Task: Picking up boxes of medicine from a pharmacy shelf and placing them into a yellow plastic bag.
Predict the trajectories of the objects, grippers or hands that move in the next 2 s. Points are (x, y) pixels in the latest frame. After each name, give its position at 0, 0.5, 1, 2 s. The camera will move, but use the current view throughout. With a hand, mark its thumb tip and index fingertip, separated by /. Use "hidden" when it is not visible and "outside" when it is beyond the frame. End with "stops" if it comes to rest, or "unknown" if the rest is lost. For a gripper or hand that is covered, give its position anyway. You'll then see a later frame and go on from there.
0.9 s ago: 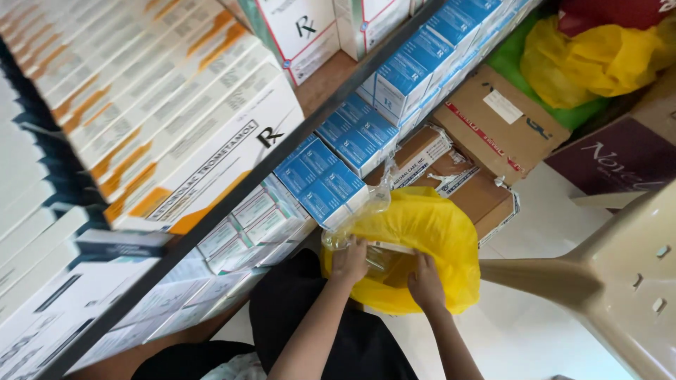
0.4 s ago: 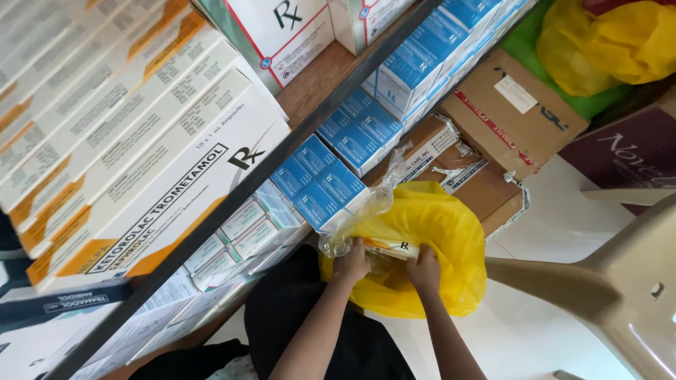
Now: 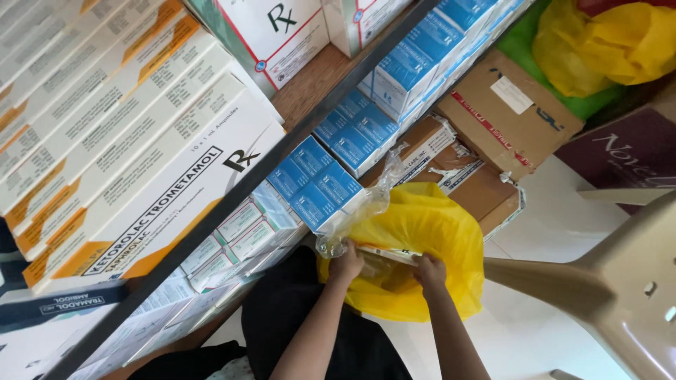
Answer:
white and orange medicine box: (391, 254) (399, 268) (404, 274) (401, 267)
left hand: (360, 254)/(352, 242) (359, 267)/(359, 261) (355, 265)/(347, 260) (374, 250)/(366, 259)
right hand: (414, 254)/(420, 256) (426, 270)/(424, 276) (436, 281)/(426, 275) (431, 282)/(427, 275)

